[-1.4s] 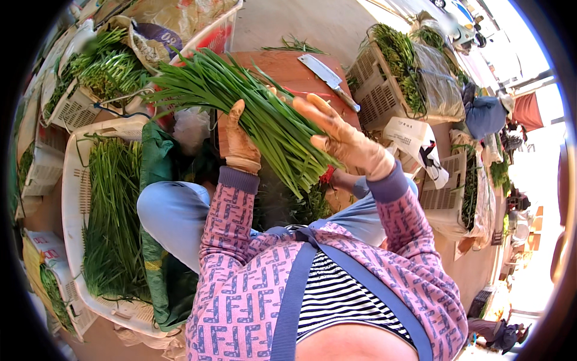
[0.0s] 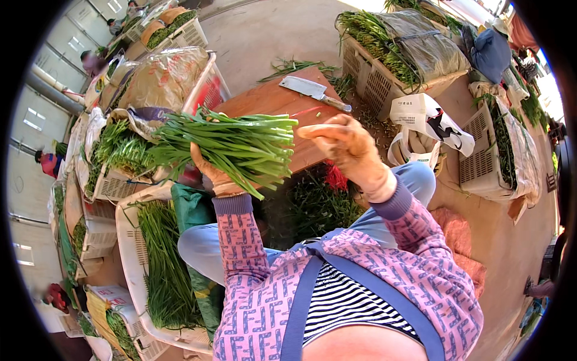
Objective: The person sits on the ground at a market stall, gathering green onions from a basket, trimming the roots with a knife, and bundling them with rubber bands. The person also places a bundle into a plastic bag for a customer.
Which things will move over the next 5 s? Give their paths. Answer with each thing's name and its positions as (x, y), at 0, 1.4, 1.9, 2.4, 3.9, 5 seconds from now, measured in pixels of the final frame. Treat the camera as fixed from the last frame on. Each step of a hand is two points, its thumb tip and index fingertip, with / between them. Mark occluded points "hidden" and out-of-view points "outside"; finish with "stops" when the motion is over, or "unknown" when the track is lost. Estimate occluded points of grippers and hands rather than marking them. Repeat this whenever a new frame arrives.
bunch of trimmed green onions: (233, 146) (212, 155) (207, 157) (201, 165) (190, 180) (197, 178)
left hand: (191, 146)/(206, 118) (176, 160)/(196, 120) (168, 171)/(187, 130) (165, 181)/(179, 140) (161, 184)/(164, 151) (157, 192)/(170, 150)
right hand: (314, 145)/(308, 131) (281, 167)/(278, 154) (345, 184)/(329, 181) (266, 161)/(261, 149) (223, 154)/(207, 141) (248, 170)/(243, 170)

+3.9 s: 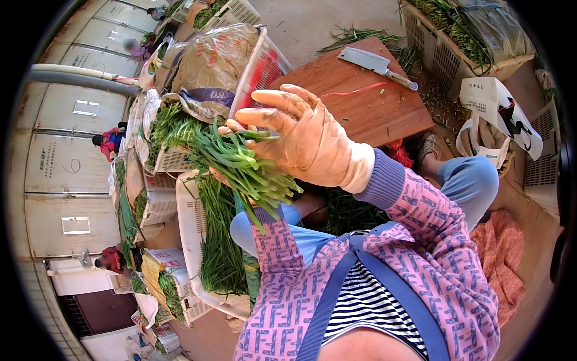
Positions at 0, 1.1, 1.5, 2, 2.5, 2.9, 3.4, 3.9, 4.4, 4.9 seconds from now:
bunch of trimmed green onions: (242, 164) (249, 163) (223, 167) (240, 176) (241, 153) (288, 54) (305, 82) (313, 105) stops
thin red tying string: (352, 91) (352, 91) (352, 91) (352, 91) (352, 91) (352, 94) (352, 96) (352, 98) (339, 87) (344, 115)
left hand: (211, 170)/(214, 137) (208, 177)/(220, 136) (197, 183)/(199, 148) (213, 165)/(218, 136) (200, 157)/(221, 116) (286, 43)/(291, 42) (305, 78)/(303, 86) (299, 118)/(295, 108) (299, 114)/(305, 109) (311, 145)/(310, 143)
right hand: (264, 151)/(246, 138) (296, 162)/(292, 160) (380, 200)/(373, 186) (258, 166)/(239, 149) (360, 132)/(346, 92) (292, 71)/(291, 52) (311, 89)/(328, 73) (362, 95)/(367, 93) (337, 81)/(340, 85) (351, 122)/(353, 122)

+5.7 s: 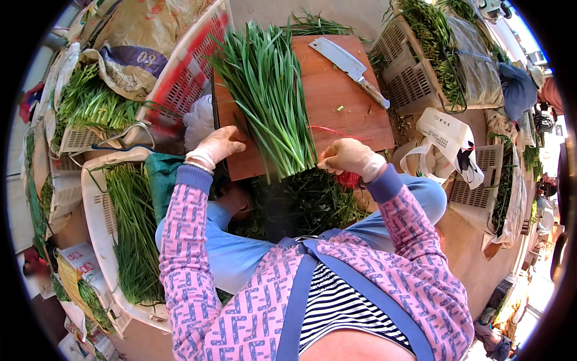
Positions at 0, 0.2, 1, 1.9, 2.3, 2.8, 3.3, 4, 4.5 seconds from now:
bunch of trimmed green onions: (268, 99) (268, 99) (268, 99) (269, 83) (264, 77) stops
left hand: (239, 143)/(233, 136) (261, 126)/(264, 108) (307, 146)/(313, 132) (294, 138)/(256, 117) (189, 195)/(174, 178) (140, 190)/(124, 193) (140, 196)/(127, 200) (137, 212)/(108, 219) (135, 200)/(122, 203)
right hand: (322, 161)/(329, 162) (326, 92)/(320, 86) (328, 190)/(332, 186) (300, 134)/(309, 119) (349, 151)/(343, 135) (152, 199)/(148, 189) (124, 185)/(124, 167) (119, 188)/(116, 171) (117, 210)/(124, 172)

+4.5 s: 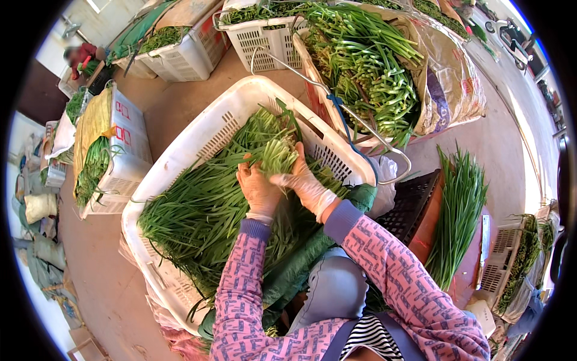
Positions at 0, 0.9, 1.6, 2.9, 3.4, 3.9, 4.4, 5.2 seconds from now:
bunch of untrimmed green onions: (275, 171) (276, 194) (281, 210) (488, 336) (499, 320) (513, 302) (513, 288) (447, 336)
left hand: (279, 176)/(259, 160) (264, 162)/(268, 155) (286, 171)/(275, 130) (496, 324)/(489, 333) (501, 322)/(503, 314) (496, 315)/(506, 303) (488, 329)/(503, 305) (463, 350)/(482, 323)
right hand: (275, 176)/(300, 143) (277, 170)/(279, 147) (275, 198)/(274, 184) outside (489, 357)/(496, 325) (485, 323)/(503, 302) (479, 323)/(494, 299) outside/(494, 350)

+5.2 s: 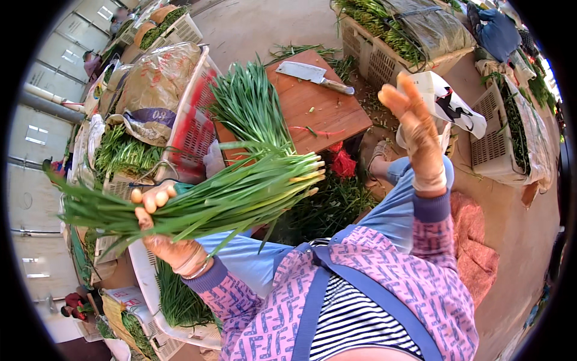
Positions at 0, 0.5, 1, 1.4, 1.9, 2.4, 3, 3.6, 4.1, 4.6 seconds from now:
bunch of untrimmed green onions: (212, 199) (205, 213) (182, 234) (191, 241) (190, 246) (180, 245) (186, 249) (184, 267) (171, 251) (175, 227)
left hand: (141, 216)/(139, 193) (150, 243)/(146, 226) (136, 266)/(133, 258) (137, 275)/(134, 266) (143, 288)/(135, 276) (143, 284)/(133, 272) (137, 286)/(129, 277) (124, 292)/(121, 291) (110, 270)/(109, 273) (111, 246)/(111, 233)
right hand: (403, 126)/(391, 88) (321, 152)/(307, 159) (305, 207)/(290, 164) (319, 166)/(312, 172) (279, 180)/(272, 182) (225, 197)/(218, 185) (256, 216)/(229, 187) (276, 174)/(259, 164) (328, 206)/(320, 198) (298, 182)/(292, 185)

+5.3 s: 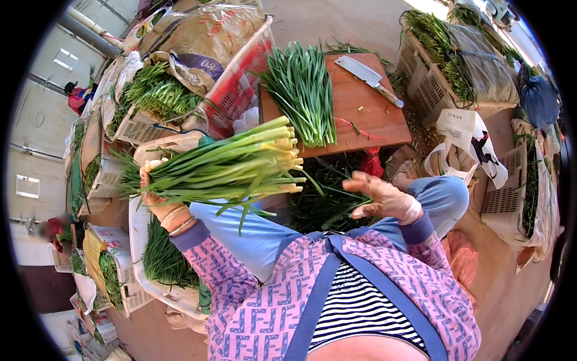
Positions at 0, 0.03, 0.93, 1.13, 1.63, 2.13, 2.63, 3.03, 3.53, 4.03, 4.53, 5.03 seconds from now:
bunch of untrimmed green onions: (212, 170) (212, 170) (225, 176) (224, 190) (218, 175) (225, 176) (231, 179) (233, 173) (235, 170) (245, 174) (237, 168) (229, 166)
left hand: (143, 170)/(148, 167) (143, 172)/(148, 170) (157, 166)/(162, 161) (156, 177)/(162, 174) (154, 166)/(161, 163) (158, 170)/(165, 169) (161, 169)/(167, 164) (166, 163)/(171, 158) (172, 160)/(177, 155) (172, 146)/(179, 132) (168, 146)/(177, 145) (166, 152)/(172, 151)
right hand: (357, 205)/(347, 172) (352, 215)/(344, 172) (299, 174)/(286, 165) (329, 205)/(321, 200) (308, 153)/(297, 140) (333, 173)/(336, 171) (351, 197)/(356, 191) (315, 152)/(317, 144) (355, 193)/(364, 149) (322, 177)/(302, 172) (359, 170)/(350, 168) (288, 174)/(287, 170)

